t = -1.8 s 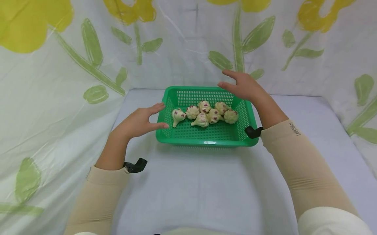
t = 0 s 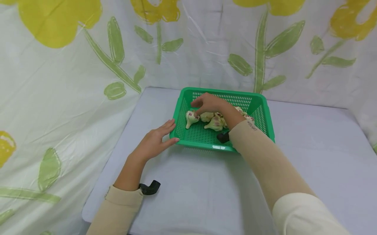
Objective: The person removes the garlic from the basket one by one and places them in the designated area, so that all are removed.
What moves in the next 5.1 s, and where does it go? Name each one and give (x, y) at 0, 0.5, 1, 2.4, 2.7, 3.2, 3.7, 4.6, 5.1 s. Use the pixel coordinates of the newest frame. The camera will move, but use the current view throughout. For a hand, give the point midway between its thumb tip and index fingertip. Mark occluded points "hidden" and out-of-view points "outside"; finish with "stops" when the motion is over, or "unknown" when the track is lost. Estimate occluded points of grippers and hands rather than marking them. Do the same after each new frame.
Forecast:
white garlic bulb with purple marks: (191, 117) (191, 117) (193, 119) (193, 120) (193, 119) (194, 118) (195, 114) (217, 100) (228, 94)
right hand: (190, 110) (189, 112) (190, 117) (190, 119) (189, 118) (190, 117) (191, 112) (214, 98) (227, 92)

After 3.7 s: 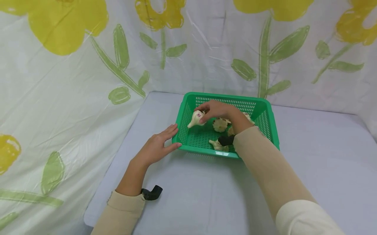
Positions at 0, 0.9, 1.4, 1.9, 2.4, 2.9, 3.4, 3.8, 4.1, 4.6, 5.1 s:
white garlic bulb with purple marks: (197, 118) (219, 104) (231, 98) (250, 101) (277, 103) (299, 109) (311, 117) (307, 123) (303, 124) (296, 127) (293, 130)
right hand: (194, 116) (217, 102) (230, 96) (249, 98) (277, 100) (300, 106) (311, 114) (307, 119) (303, 120) (295, 124) (292, 126)

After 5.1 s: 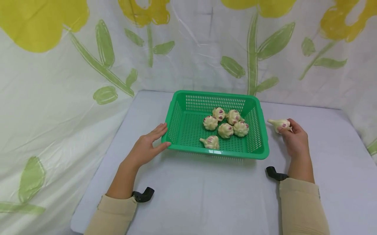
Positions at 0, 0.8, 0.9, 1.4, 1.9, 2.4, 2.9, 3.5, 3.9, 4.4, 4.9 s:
right hand: (281, 123) (281, 124) (280, 124) (279, 124) (280, 123) (285, 121) (283, 119) (288, 103) (280, 88) (264, 84) (246, 81)

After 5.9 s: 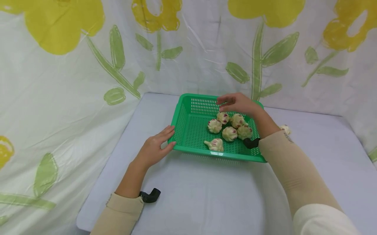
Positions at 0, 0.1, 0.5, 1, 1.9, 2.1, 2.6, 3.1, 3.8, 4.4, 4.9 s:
right hand: (216, 105) (215, 107) (213, 113) (211, 118) (208, 123) (208, 124) (206, 127) (206, 129) stops

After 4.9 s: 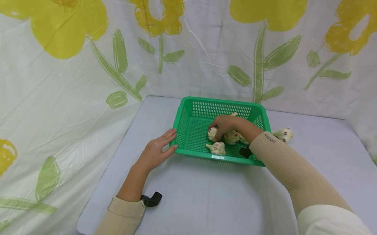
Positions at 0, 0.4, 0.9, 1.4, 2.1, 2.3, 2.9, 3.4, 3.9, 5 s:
white garlic bulb with purple marks: (213, 134) (212, 132) (210, 126) (208, 119) (208, 114) (209, 113) (216, 105) (239, 93) (278, 92) (302, 122)
right hand: (208, 135) (207, 132) (205, 127) (203, 118) (204, 114) (205, 113) (211, 105) (235, 93) (273, 91) (300, 119)

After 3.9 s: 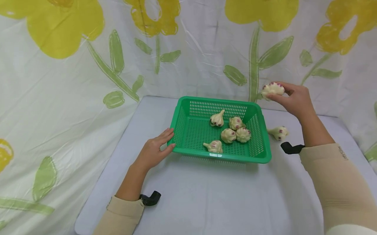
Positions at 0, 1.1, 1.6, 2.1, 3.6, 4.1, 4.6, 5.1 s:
white garlic bulb with purple marks: (273, 91) (296, 120) hidden hidden (294, 126) stops
right hand: (268, 89) (294, 117) unknown

